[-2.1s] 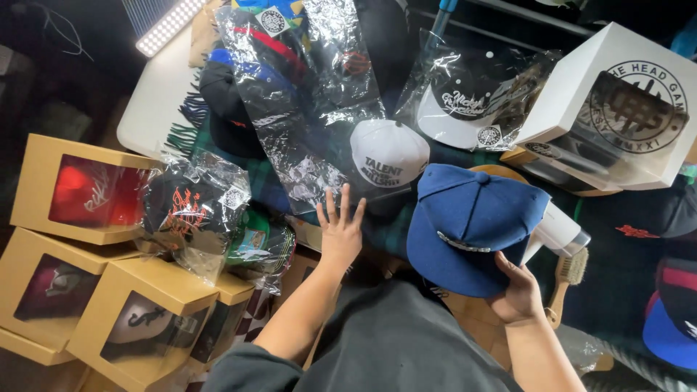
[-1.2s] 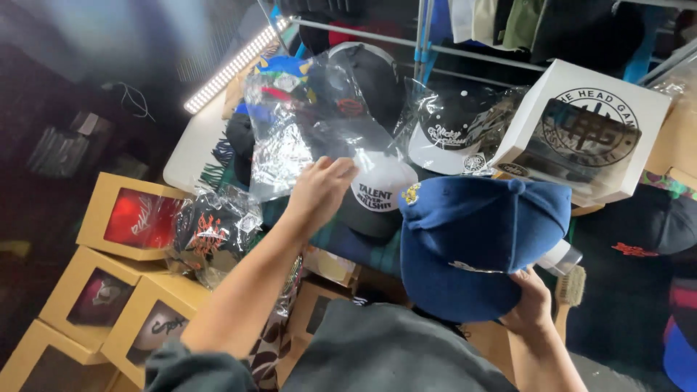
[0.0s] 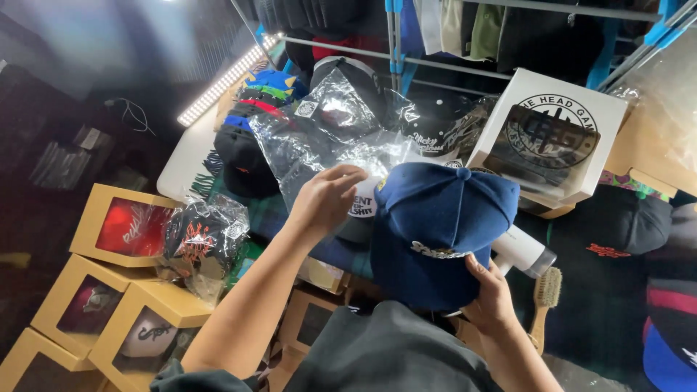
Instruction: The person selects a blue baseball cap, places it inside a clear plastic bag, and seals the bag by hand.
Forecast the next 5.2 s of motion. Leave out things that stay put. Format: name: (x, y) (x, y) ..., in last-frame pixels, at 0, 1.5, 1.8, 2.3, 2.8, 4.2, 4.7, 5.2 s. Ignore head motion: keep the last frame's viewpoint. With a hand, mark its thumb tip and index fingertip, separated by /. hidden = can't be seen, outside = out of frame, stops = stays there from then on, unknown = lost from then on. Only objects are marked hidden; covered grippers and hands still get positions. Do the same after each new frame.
blue baseball cap: (441, 231) (430, 278) (456, 258) (426, 265) (387, 236) (383, 242) (415, 220) (426, 208)
clear plastic bag: (332, 142) (358, 183) (362, 182) (369, 178) (350, 190) (338, 210) (357, 165) (379, 139)
white square sticker with round logo: (306, 109) (326, 154) (325, 155) (323, 157) (300, 166) (285, 209) (304, 107) (323, 67)
left hand: (350, 187)/(364, 178) (334, 212)/(354, 178) (352, 218)/(369, 184) (372, 228)/(395, 192) (408, 261)/(425, 231) (382, 232)/(383, 198) (416, 264)/(434, 234) (457, 302)/(492, 282)
right hand: (468, 257)/(454, 242) (486, 261)/(463, 240) (487, 283)/(484, 265) (460, 272)/(462, 250) (426, 242)/(420, 230) (412, 226)/(401, 213) (465, 243)/(464, 242) (482, 316)/(500, 268)

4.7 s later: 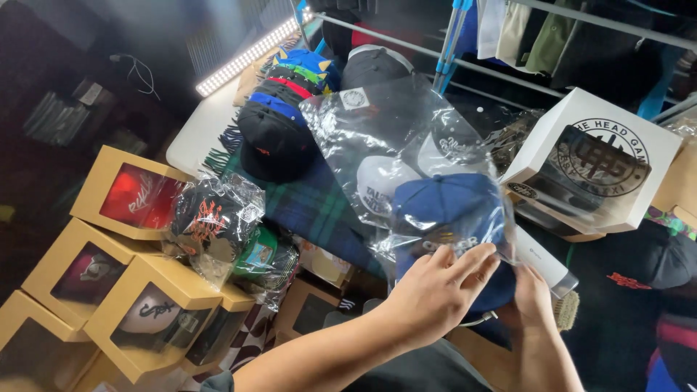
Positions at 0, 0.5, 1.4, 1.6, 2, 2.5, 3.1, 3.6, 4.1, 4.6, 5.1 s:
blue baseball cap: (452, 231) (465, 221) (589, 250) (584, 258) (559, 262) (534, 256) (536, 257) (528, 255) (505, 259) (468, 246) (451, 221)
clear plastic bag: (408, 169) (446, 148) (607, 215) (606, 228) (575, 228) (533, 217) (530, 216) (520, 223) (507, 219) (482, 217) (462, 209)
white square sticker with round logo: (354, 99) (389, 60) (593, 102) (594, 103) (581, 96) (530, 98) (521, 106) (492, 117) (495, 111) (492, 104) (496, 112)
left hand: (470, 283)/(494, 255) (520, 331)/(562, 316) (488, 270)/(498, 223) (487, 282)/(501, 252) (484, 251)/(459, 216) (496, 276)/(464, 233) (499, 254)/(469, 244) (476, 269)/(476, 248) (451, 263)/(455, 243) (412, 243)/(420, 235) (394, 226)/(404, 233)
right hand: (506, 263)/(501, 261) (515, 339)/(539, 292) (636, 299)/(628, 267) (635, 313)/(643, 284) (618, 311)/(620, 286) (570, 305)/(599, 269) (578, 297)/(605, 271) (589, 296)/(596, 274) (623, 288)/(632, 274) (588, 311)/(587, 303) (527, 329)/(527, 318)

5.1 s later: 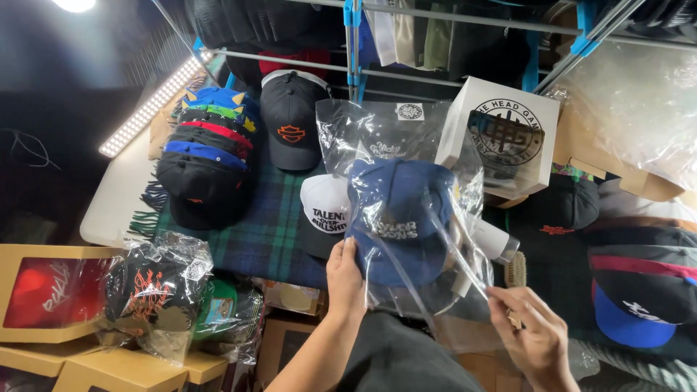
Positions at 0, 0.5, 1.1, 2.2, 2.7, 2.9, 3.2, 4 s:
blue baseball cap: (400, 220) (409, 230) (417, 246) (417, 248) (419, 250) (420, 250) (420, 242) (393, 213)
clear plastic bag: (405, 207) (414, 217) (424, 229) (427, 232) (424, 234) (424, 234) (427, 236) (398, 205)
white square sticker with round logo: (409, 111) (425, 139) (412, 147) (408, 155) (400, 157) (401, 160) (408, 134) hidden
left hand: (348, 240)/(360, 243) (372, 271)/(364, 262) (393, 304)/(386, 309) (392, 295)/(384, 284) (392, 293)/(390, 290) (390, 292)/(389, 287) (388, 287)/(385, 284) (365, 266)/(371, 251)
right hand: (490, 302)/(487, 291) (508, 320)/(506, 311) (523, 350)/(483, 348) (542, 371)/(495, 334) (477, 319)/(461, 291) (450, 290)/(463, 260) (474, 284)/(471, 274) (418, 261)/(432, 272)

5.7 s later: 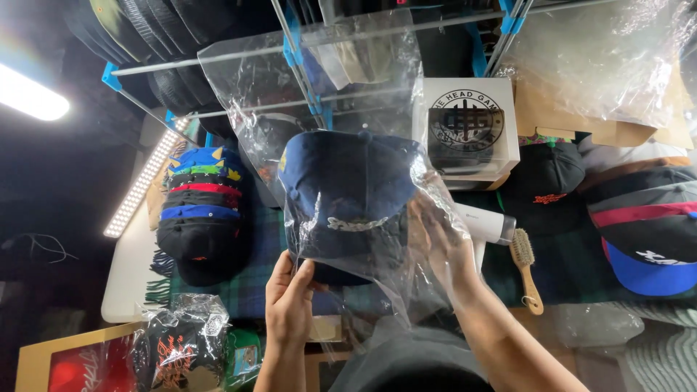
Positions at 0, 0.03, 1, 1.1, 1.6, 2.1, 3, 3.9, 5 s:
blue baseball cap: (348, 204) (349, 203) (346, 205) (348, 206) (381, 220) (398, 224) (381, 226) (389, 222) (389, 222)
clear plastic bag: (343, 174) (344, 174) (354, 200) (355, 202) (388, 230) (397, 230) (385, 231) (391, 241) (392, 238)
white square sticker with round logo: hidden hidden hidden hidden (518, 367) (514, 368) (517, 359) (475, 318) (492, 297)
left hand: (309, 261)/(315, 252) (308, 262)/(315, 253) (326, 260)/(329, 266) (331, 259)/(334, 265) (354, 268)/(356, 264) (376, 268)/(369, 280) (366, 275)/(359, 282) (365, 273)/(370, 277) (362, 280)/(373, 276)
right hand: (434, 211)/(432, 185) (436, 207)/(433, 182) (421, 247)/(402, 227) (420, 260)/(411, 237) (502, 337)/(494, 344) (506, 334)/(498, 318) (502, 334)/(494, 334) (451, 292)/(465, 315) (467, 266)/(475, 286)

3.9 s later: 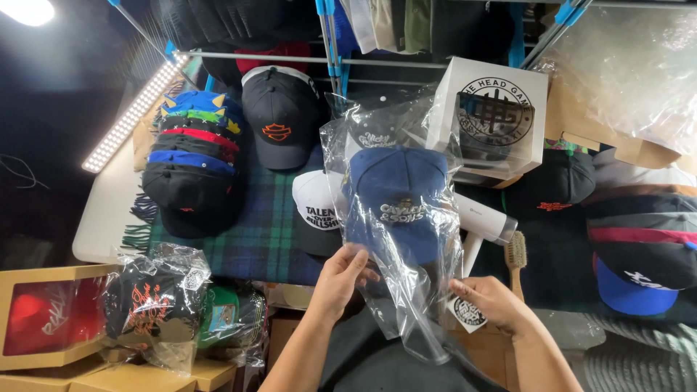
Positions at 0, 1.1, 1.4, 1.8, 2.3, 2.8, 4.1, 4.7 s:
blue baseball cap: (399, 204) (400, 204) (402, 205) (395, 205) (385, 214) (394, 235) (243, 237) (265, 239)
clear plastic bag: (397, 223) (399, 221) (399, 216) (400, 223) (423, 256) (410, 267) (262, 249) (283, 245)
white square sticker with round logo: (467, 313) (488, 294) (470, 304) (498, 309) (543, 297) (512, 331) (360, 278) (324, 305)
left hand: (367, 253)/(371, 257) (362, 259)/(374, 256) (369, 262)/(380, 257) (353, 259)/(364, 262) (331, 262)/(348, 258) (327, 300)/(328, 308) (242, 285)/(239, 279) (244, 282)/(238, 278)
right hand: (449, 284)/(457, 308) (469, 261)/(471, 281) (444, 279)/(458, 284) (472, 287)/(472, 299) (530, 266)/(524, 287) (495, 295)/(488, 317) (344, 265)/(345, 270) (312, 290)/(313, 277)

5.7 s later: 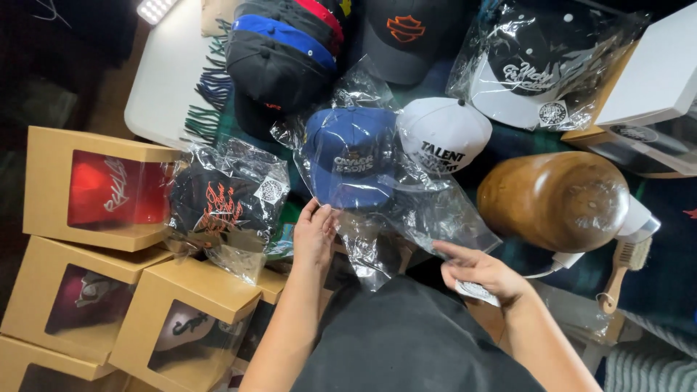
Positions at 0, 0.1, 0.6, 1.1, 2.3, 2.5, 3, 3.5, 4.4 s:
blue baseball cap: (351, 158) (351, 156) (352, 158) (351, 155) (333, 150) (335, 151) (346, 156) stops
clear plastic bag: (376, 185) (374, 183) (385, 191) (377, 196) (365, 202) (374, 201) (380, 208) (380, 210) (372, 212)
white square sticker with round logo: (477, 293) (479, 294) (387, 200) (404, 187) (388, 184) (384, 196) (385, 199) (390, 171) (386, 173)
left hand: (330, 206)/(318, 198) (329, 205)/(317, 196) (335, 215)/(318, 202) (328, 228)/(309, 211) (330, 234)/(311, 213) (329, 234)/(310, 214) (325, 233)/(308, 215) (325, 234)/(310, 215) (323, 237)/(325, 235)
right hand: (449, 266)/(433, 242) (445, 275)/(418, 263) (381, 198)/(384, 199) (401, 165)/(406, 162) (381, 174)/(386, 174) (379, 173)/(383, 174) (388, 197)/(405, 178) (398, 184)/(414, 169) (415, 181)/(420, 176)

